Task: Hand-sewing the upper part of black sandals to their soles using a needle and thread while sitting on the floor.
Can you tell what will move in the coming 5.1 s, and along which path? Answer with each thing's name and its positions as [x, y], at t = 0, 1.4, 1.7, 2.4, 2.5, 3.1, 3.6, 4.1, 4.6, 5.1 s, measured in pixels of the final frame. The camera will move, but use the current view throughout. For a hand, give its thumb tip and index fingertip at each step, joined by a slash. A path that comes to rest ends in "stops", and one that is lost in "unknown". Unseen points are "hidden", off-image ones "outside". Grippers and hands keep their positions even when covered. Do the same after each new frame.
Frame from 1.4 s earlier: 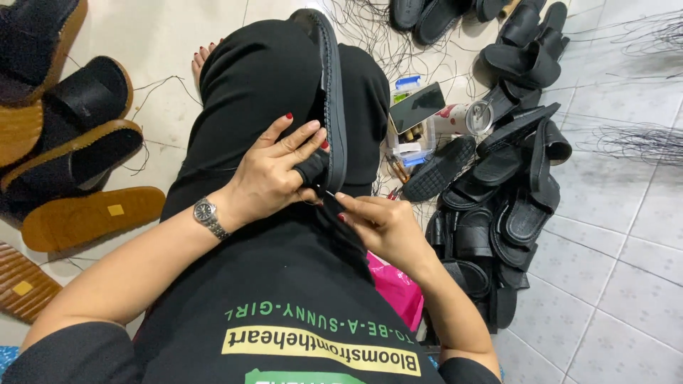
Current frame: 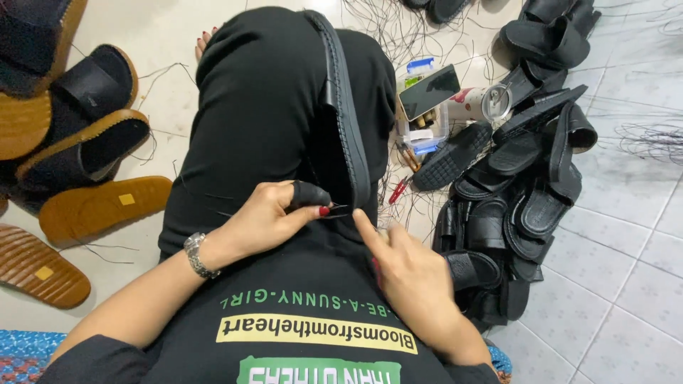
wooden-handled sewing awl: [368, 226] [338, 216] [596, 251] [371, 220] [370, 214] [381, 218] [384, 220] [356, 210] [345, 204] [342, 209]
black sewing thread: [337, 213] [322, 214] [292, 179] [334, 199] [332, 194] [301, 189] [330, 203] [326, 204] [322, 204] [317, 205]
left hand: [320, 215]/[329, 203] [319, 201]/[304, 215] [138, 93]/[112, 121] [321, 177]/[303, 191] [321, 168]/[312, 183] [103, 108]/[77, 113] [335, 206]/[326, 173] [338, 208]/[327, 172] [331, 204]/[321, 168] [308, 220]/[309, 206]
right hand: [391, 250]/[360, 223] [332, 220]/[329, 219] [587, 229]/[603, 235] [342, 209]/[344, 218] [341, 201]/[343, 212] [377, 231]/[355, 199] [383, 235]/[360, 198] [368, 225]/[346, 205] [352, 216]/[341, 203] [353, 220]/[346, 208]

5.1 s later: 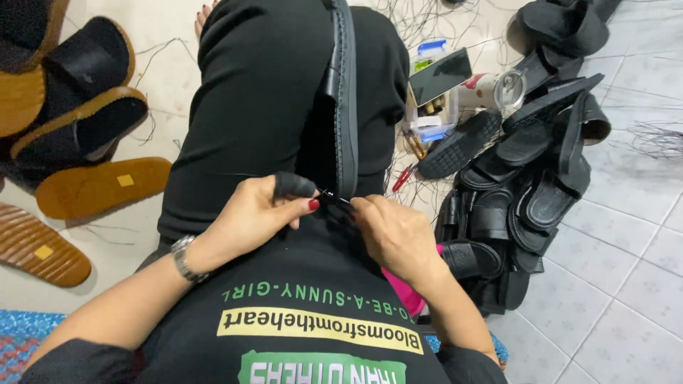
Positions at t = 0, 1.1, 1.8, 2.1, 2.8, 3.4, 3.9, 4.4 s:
wooden-handled sewing awl: [348, 202] [388, 236] [386, 244] [399, 229] [523, 253] [368, 222] [365, 204] [384, 212]
black sewing thread: [322, 196] [342, 214] [342, 216] [354, 221] [298, 176] [331, 210] [329, 187] [294, 185]
left hand: [312, 212]/[314, 197] [323, 203]/[324, 166] [324, 205]/[319, 172] [329, 201]/[324, 185] [232, 144]/[206, 134] [316, 187]/[284, 200] [316, 157]/[311, 172] [89, 96]/[68, 99]
right hand: [359, 213]/[352, 201] [354, 241]/[358, 240] [354, 240]/[355, 239] [378, 227]/[378, 229] [528, 225]/[534, 222] [341, 215]/[341, 222] [338, 197]/[339, 205] [379, 222]/[359, 192]

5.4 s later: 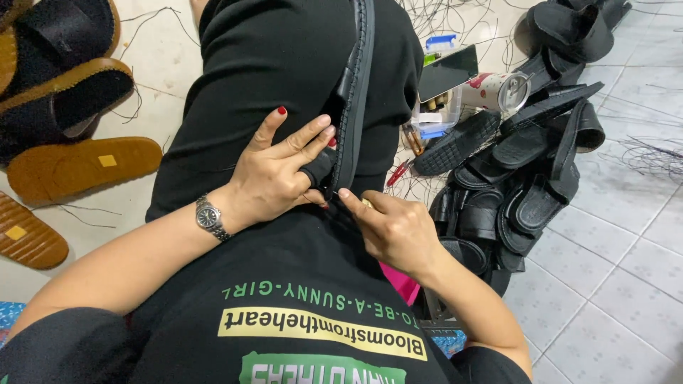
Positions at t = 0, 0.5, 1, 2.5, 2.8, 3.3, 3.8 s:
wooden-handled sewing awl: [364, 203] [337, 199] [412, 238] [343, 202] [343, 199] [342, 199] [403, 237]
black sewing thread: [299, 186] [307, 193] hidden [314, 199] [326, 206] [324, 202] [357, 214]
left hand: [336, 198]/[311, 168] [306, 215]/[277, 205] [334, 193]/[324, 164] [307, 210]/[280, 208] [305, 210]/[314, 200] [304, 204]/[310, 191] [310, 217]/[326, 191]
right hand: [364, 208]/[342, 192] [349, 213]/[347, 204] [406, 259]/[381, 212] [352, 213]/[353, 194] [353, 209]/[349, 199] [358, 206]/[350, 197] [409, 263]/[393, 222]

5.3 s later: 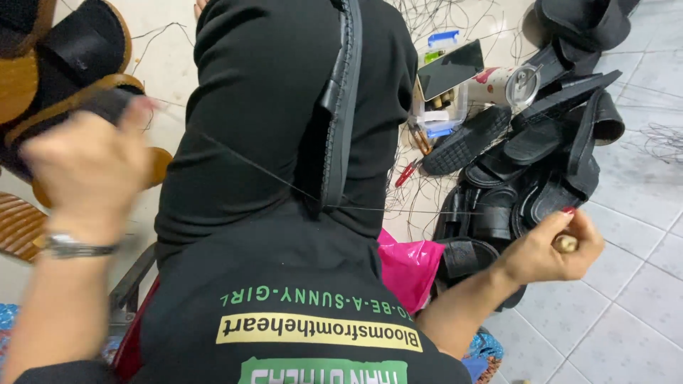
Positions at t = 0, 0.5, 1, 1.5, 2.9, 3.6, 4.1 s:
black slide sandal: [340, 102] [340, 102] [352, 98] [354, 94] [366, 94] [369, 86] [358, 93]
wooden-handled sewing awl: [565, 243] [373, 225] [384, 198] [407, 154] [393, 213] [372, 205] [352, 204]
black sewing thread: [293, 188] [335, 211] [334, 187] [310, 177] [297, 177] [238, 164] hidden
left hand: [164, 117]/[143, 91] [320, 197]/[289, 217] [325, 164]/[309, 180] [221, 135]/[218, 93] [175, 117]/[154, 99] [334, 206]/[328, 176] [318, 208]/[308, 183]
right hand: [563, 215]/[568, 215] [345, 214]/[345, 220] [353, 189]/[362, 174] [380, 167]/[376, 129] [390, 224]/[372, 193] [381, 221]/[358, 195] [355, 218]/[342, 195]

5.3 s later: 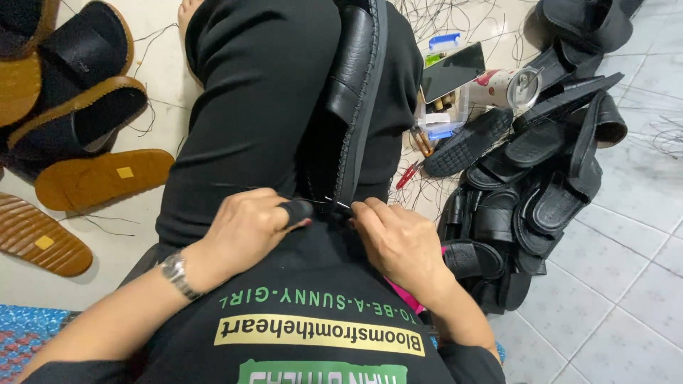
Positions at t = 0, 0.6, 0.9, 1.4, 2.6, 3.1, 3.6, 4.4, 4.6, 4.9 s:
black slide sandal: [353, 101] [353, 101] [353, 101] [355, 104] [337, 104] [310, 140] [306, 147] [312, 143] [310, 144] [307, 146]
wooden-handled sewing awl: [345, 206] [343, 207] [361, 215] [379, 238] [423, 277] [382, 233] [318, 221] [301, 217] stops
black sewing thread: [317, 202] [320, 205] [333, 213] [347, 229] [352, 215] [224, 163] stops
left hand: [309, 222]/[279, 229] [308, 212]/[311, 198] [312, 224]/[319, 208] [328, 222]/[323, 191] [336, 216]/[305, 174] [306, 222]/[273, 221] [300, 224]/[267, 228] [301, 221]/[275, 215] [296, 222]/[270, 222] [290, 216]/[268, 223]
right hand: [359, 216]/[355, 204] [359, 215]/[354, 206] [390, 237]/[360, 209] [396, 255]/[368, 219] [422, 269]/[417, 276] [380, 238]/[374, 207] [324, 229]/[303, 204] [304, 227]/[287, 205] [311, 233]/[300, 207] [307, 226]/[295, 208]

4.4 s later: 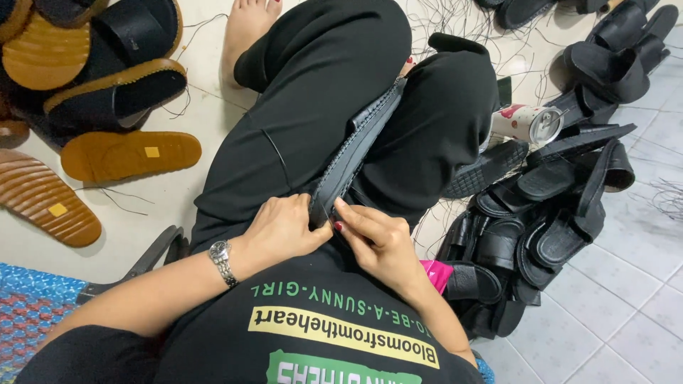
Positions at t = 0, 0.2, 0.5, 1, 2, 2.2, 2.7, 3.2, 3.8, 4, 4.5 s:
wooden-handled sewing awl: [341, 218] [339, 217] [338, 216] [329, 205] [344, 214] [345, 214] [363, 236] [363, 220] [359, 225] [364, 226] [500, 256]
black sewing thread: [279, 158] [279, 158] [279, 158] [279, 158] [319, 199] [328, 214] [342, 219] [330, 215] [340, 218] [337, 223] [392, 233]
left hand: [334, 222]/[305, 212] [331, 222]/[302, 219] [325, 215]/[299, 219] [328, 213]/[300, 215] [304, 203]/[304, 185] [313, 227]/[308, 213] [328, 222]/[309, 212] [316, 212]/[302, 217] [327, 217]/[310, 174] [334, 219]/[324, 178] [302, 203]/[306, 203]
right hand: [342, 228]/[331, 204] [345, 235]/[339, 208] [341, 228]/[332, 209] [329, 218]/[323, 199] [347, 226]/[344, 213] [344, 226]/[341, 210] [367, 255]/[360, 225] [341, 216]/[342, 216] [353, 228]/[346, 216] [340, 229]/[352, 207] [503, 260]/[512, 241]

